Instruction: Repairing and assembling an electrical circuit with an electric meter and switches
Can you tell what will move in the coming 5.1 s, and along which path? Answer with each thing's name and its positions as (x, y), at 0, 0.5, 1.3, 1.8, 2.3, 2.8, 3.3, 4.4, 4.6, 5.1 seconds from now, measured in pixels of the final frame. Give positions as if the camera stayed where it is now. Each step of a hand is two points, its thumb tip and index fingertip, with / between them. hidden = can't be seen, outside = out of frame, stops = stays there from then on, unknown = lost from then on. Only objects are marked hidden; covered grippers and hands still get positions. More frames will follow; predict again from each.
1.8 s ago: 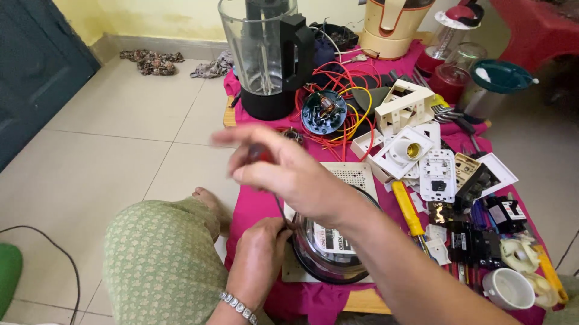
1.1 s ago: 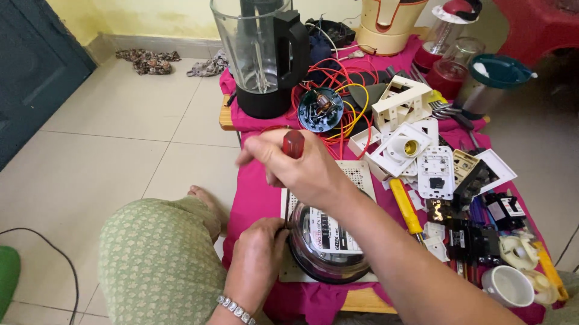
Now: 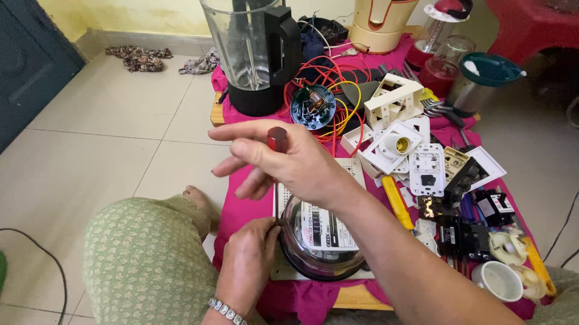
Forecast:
red-handled screwdriver: (277, 159) (270, 165) (270, 152) (274, 145) (259, 161) (279, 163) (284, 161) (292, 155) (297, 152) (489, 172)
left hand: (276, 232)/(276, 226) (274, 231)/(276, 223) (278, 232)/(278, 222) (274, 232)/(275, 221) (281, 215)/(269, 221) (281, 220)/(282, 211) (280, 220)/(278, 205) (273, 229)/(279, 226) (273, 228)/(278, 224) (272, 235)/(272, 226)
right hand: (237, 148)/(215, 134) (221, 153)/(198, 120) (227, 116)/(219, 135) (236, 116)/(223, 120) (228, 156)/(224, 145) (239, 144)/(244, 143) (249, 118)/(237, 136) (262, 118)/(252, 106) (268, 106)/(259, 104) (530, 107)/(528, 111)

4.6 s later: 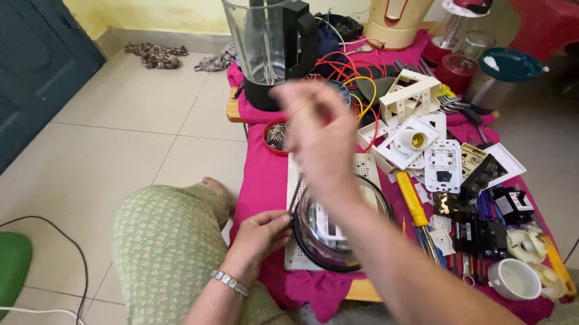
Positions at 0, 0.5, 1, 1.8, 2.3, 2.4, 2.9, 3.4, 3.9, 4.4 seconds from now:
red-handled screwdriver: (314, 140) (506, 164) (473, 179) (441, 163) (438, 162) (438, 162) (442, 161) (441, 162) (440, 162) (432, 164)
right hand: (287, 95)/(279, 93) (551, 99)/(548, 102) (491, 116)/(488, 115) (432, 117)/(425, 114) (451, 99)/(436, 105) (451, 99)/(434, 105) (452, 101)/(438, 108) (448, 103)/(430, 109) (446, 103)/(431, 110) (419, 127)/(405, 147)

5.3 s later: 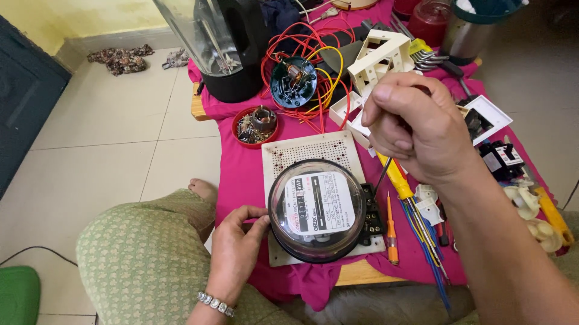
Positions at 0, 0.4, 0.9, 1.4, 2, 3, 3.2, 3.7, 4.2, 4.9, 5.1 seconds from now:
red-handled screwdriver: (398, 144) (400, 142) (401, 141) (395, 145) (366, 138) (368, 145) (374, 143) (376, 142) (382, 139) (410, 121) (403, 129)
left hand: (266, 222)/(267, 219) (267, 222)/(268, 219) (267, 223)/(268, 218) (267, 222)/(267, 219) (290, 171)/(282, 153) (390, 158)/(376, 134) (386, 156)/(372, 125) (381, 155)/(385, 129) (458, 120)/(423, 80) (463, 91)/(445, 105) (466, 82)/(428, 132)
right hand: (382, 92)/(369, 119) (389, 87)/(375, 114) (389, 83)/(375, 113) (378, 96)/(365, 123) (342, 156)/(341, 165) (383, 207)/(374, 198) (383, 210)/(377, 200) (386, 206)/(375, 185) (394, 196)/(392, 191) (396, 196)/(399, 193) (395, 199)/(398, 197)

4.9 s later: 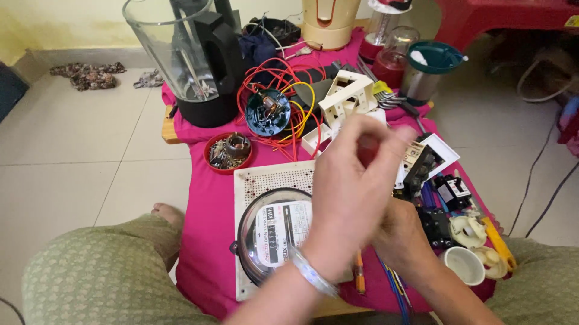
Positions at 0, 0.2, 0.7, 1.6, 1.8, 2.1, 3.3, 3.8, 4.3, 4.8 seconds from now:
red-handled screwdriver: (364, 161) (356, 169) (381, 181) (377, 179) (384, 172) (378, 183) (353, 157) (385, 176) (354, 168) (394, 181)
left hand: (404, 139)/(392, 149) (405, 132)/(377, 173) (448, 179)/(396, 195) (420, 144)/(405, 166) (452, 149)/(411, 180) (453, 165)/(400, 174) (400, 129)/(376, 125) (448, 159)/(443, 184) (393, 138)/(377, 142) (460, 176)/(421, 204)
right hand: (358, 226)/(361, 222) (357, 228)/(360, 226) (346, 240)/(339, 230) (346, 239)/(344, 232) (344, 239)/(341, 232) (342, 239)/(340, 235) (344, 242)/(352, 237) (344, 241)/(337, 232) (347, 246)/(346, 238) (343, 241)/(339, 233)

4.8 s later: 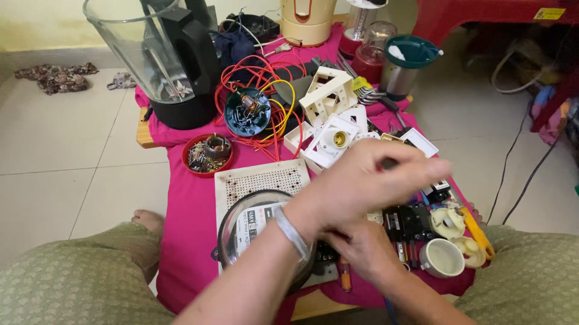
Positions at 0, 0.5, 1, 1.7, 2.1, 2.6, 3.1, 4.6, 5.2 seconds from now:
red-handled screwdriver: (373, 179) (338, 168) (351, 182) (355, 191) (372, 189) (347, 178) (350, 181) (348, 176) (350, 181)
left hand: (437, 171)/(400, 201) (378, 141)/(361, 146) (416, 161)/(413, 186) (395, 157)/(379, 171) (438, 179)/(401, 205) (386, 148)/(370, 153) (407, 143)/(390, 175) (393, 138)/(377, 172) (403, 142)/(375, 185)
right hand: (328, 239)/(324, 231) (332, 237)/(337, 240) (326, 239)/(322, 232) (335, 237)/(333, 232) (333, 238)/(330, 232) (327, 241)/(321, 231) (327, 240)/(325, 235) (334, 238)/(337, 237) (327, 241)/(325, 234)

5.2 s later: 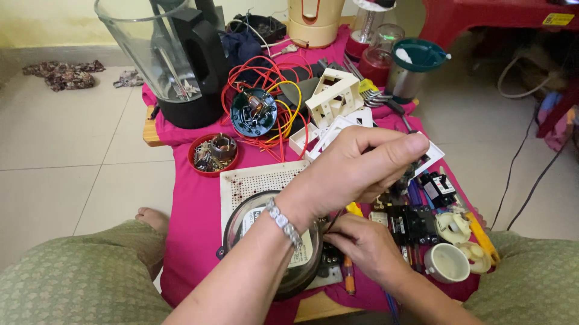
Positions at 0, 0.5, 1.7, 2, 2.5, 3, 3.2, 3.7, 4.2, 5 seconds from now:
red-handled screwdriver: (359, 179) (356, 171) (360, 179) (364, 172) (344, 162) (367, 174) (368, 176) (336, 150) (381, 159) (383, 123)
left hand: (414, 140)/(384, 183) (394, 144)/(379, 154) (404, 147)/(386, 161) (413, 139)/(389, 182) (394, 141)/(368, 135) (417, 148)/(391, 186) (428, 155)/(431, 175) (373, 112)/(363, 142) (182, 189)/(187, 177) (224, 244)/(224, 241)
right hand: (331, 240)/(328, 234) (333, 235)/(331, 230) (334, 236)/(331, 232) (336, 237)/(332, 233) (334, 236)/(335, 233) (333, 236)/(332, 233) (330, 237)/(327, 229) (332, 231)/(324, 213) (337, 227)/(332, 220) (335, 190)/(331, 188)

